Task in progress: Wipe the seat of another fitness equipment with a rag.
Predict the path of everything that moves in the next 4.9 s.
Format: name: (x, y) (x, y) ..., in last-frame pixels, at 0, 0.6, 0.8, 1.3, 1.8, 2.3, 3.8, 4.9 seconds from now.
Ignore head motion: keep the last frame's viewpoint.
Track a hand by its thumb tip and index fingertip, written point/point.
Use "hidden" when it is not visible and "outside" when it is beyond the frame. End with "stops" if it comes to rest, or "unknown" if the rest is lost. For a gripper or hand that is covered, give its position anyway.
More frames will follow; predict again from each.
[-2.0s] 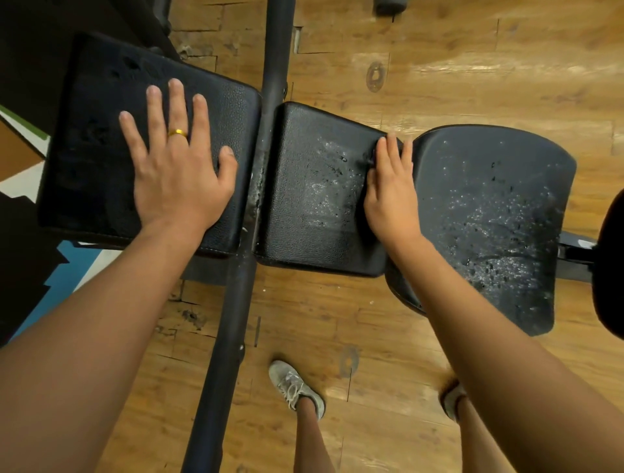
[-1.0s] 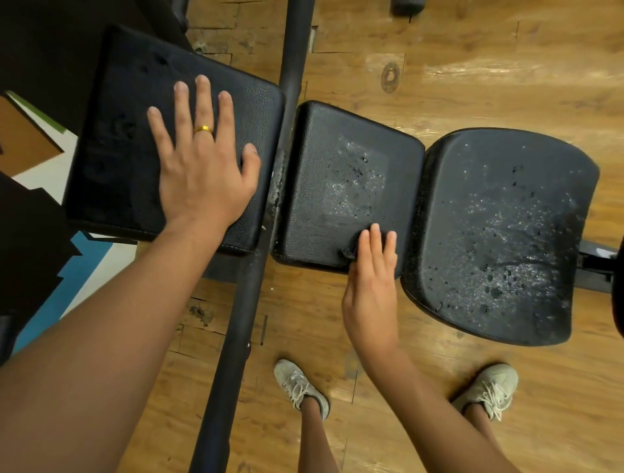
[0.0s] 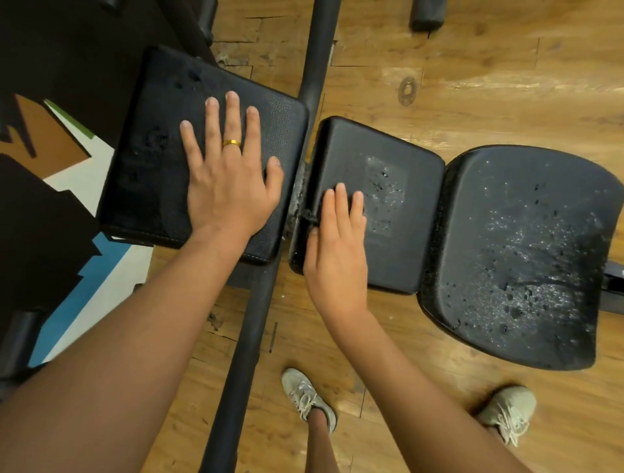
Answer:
purple rag with black trim: (314, 216) (320, 157) (309, 210) (319, 163) (321, 139) (340, 255) (396, 217) (323, 250)
right hand: (320, 225)/(333, 189) (326, 173)/(342, 136) (314, 218)/(327, 180) (322, 176)/(337, 139) (325, 156)/(341, 122) (343, 265)/(356, 232) (394, 228)/(407, 201) (330, 258)/(340, 219)

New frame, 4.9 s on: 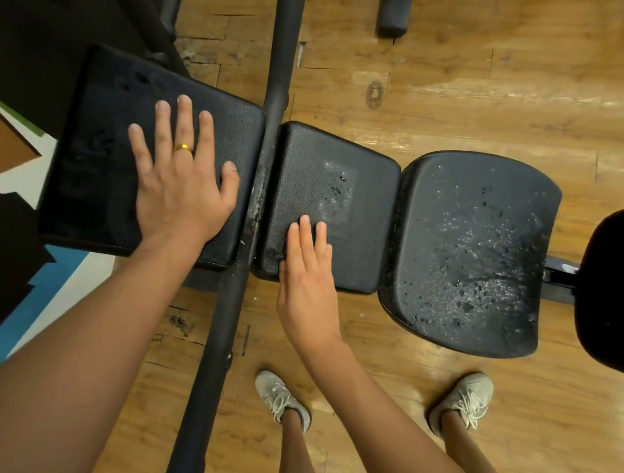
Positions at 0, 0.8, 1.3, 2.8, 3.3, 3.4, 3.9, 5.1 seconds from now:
purple rag with black trim: (284, 254) (287, 186) (270, 244) (369, 201) (347, 180) (375, 193) (353, 182) (342, 175)
right hand: (291, 261)/(299, 223) (286, 199)/(302, 166) (274, 251)/(285, 214) (373, 200)/(361, 169) (347, 175)/(324, 150) (375, 188)/(356, 161) (355, 186)/(358, 156) (341, 186)/(357, 158)

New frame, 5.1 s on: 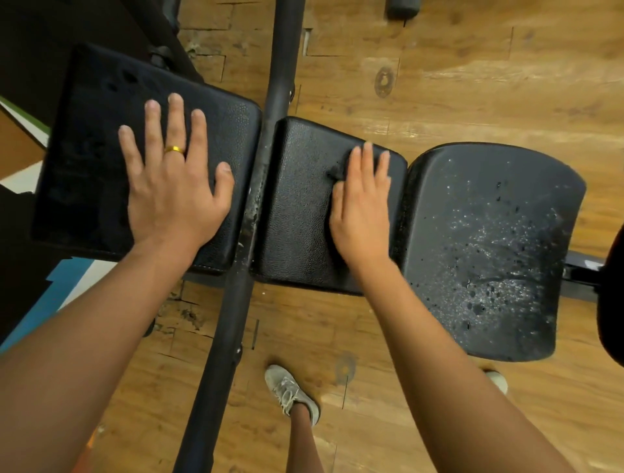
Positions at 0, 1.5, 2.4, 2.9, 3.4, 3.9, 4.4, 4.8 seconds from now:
purple rag with black trim: (343, 172) (315, 156) (321, 263) (444, 285) outside outside outside outside
left hand: (219, 160)/(190, 107) (220, 161)/(190, 108) (220, 165)/(191, 113) (240, 197)/(241, 171) (584, 408)/(579, 347) outside outside outside
right hand: (343, 184)/(359, 153) (310, 167)/(328, 138) (318, 273)/(328, 245) (442, 296)/(444, 262) outside outside outside outside

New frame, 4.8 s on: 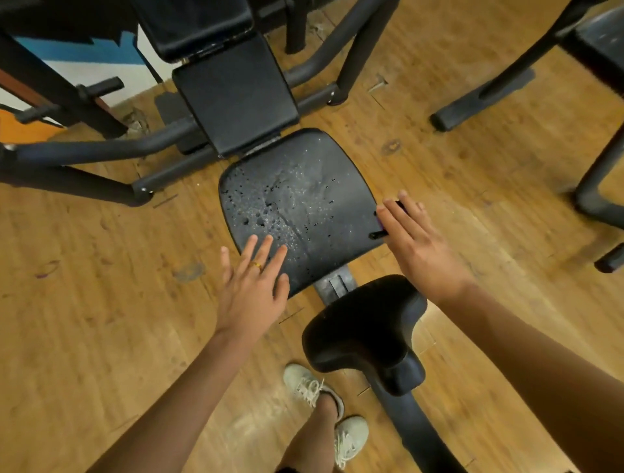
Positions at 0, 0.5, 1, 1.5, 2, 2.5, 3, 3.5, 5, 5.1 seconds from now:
purple rag with black trim: (388, 222) (362, 206) (335, 150) (325, 150) (326, 152) (326, 153) (327, 155) (328, 157) (322, 148) (324, 152)
left hand: (282, 274)/(279, 248) (306, 243)/(293, 217) (303, 203)/(284, 182) (300, 207)/(280, 186) (302, 210)/(282, 187) (297, 209)/(275, 187) stops
right hand: (395, 238)/(384, 203) (369, 214)/(366, 186) (342, 159)/(333, 136) (331, 156)/(326, 142) (331, 156)/(326, 142) (331, 157)/(324, 144) (332, 160)/(327, 149) (332, 161)/(326, 149) (328, 149)/(325, 143) (330, 153)/(328, 150)

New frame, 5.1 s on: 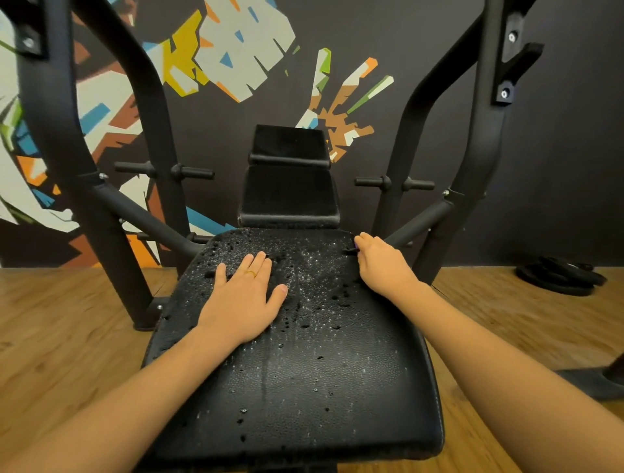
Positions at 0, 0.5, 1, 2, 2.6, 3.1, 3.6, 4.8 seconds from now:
purple rag with black trim: (355, 249) (357, 251) (370, 281) (391, 332) (397, 357) (399, 357) (396, 358) (392, 427)
right hand: (362, 250)/(361, 251) (364, 254)/(363, 254) (376, 283)/(372, 277) (396, 337)/(387, 304) (408, 371)/(398, 335) (406, 368)/(395, 327) (404, 366)/(393, 324) (418, 440)/(373, 421)

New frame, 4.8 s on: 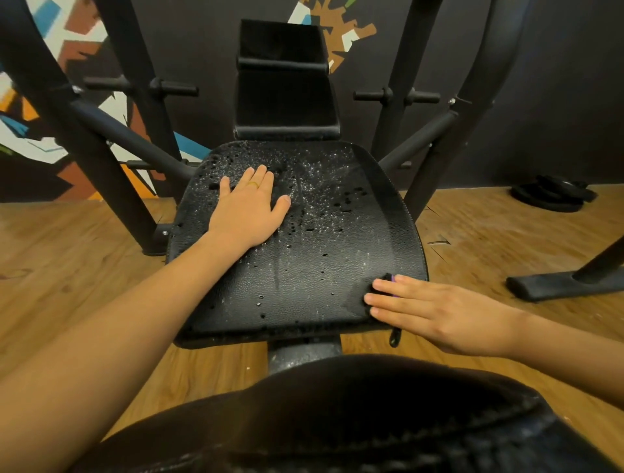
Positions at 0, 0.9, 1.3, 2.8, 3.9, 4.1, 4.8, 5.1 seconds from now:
purple rag with black trim: (388, 304) (330, 286) (351, 301) (354, 301) (355, 296) (348, 296) hidden hidden
left hand: (286, 194)/(268, 170) (284, 193)/(274, 178) (332, 248)/(329, 220) (335, 322)/(365, 296) (353, 330)/(377, 303) (342, 322)/(368, 295) (284, 322)/(313, 294) (303, 321)/(330, 292)
right hand: (409, 313)/(371, 301) (334, 304)/(307, 279) (362, 319)/(356, 252) (364, 215)/(360, 194) stops

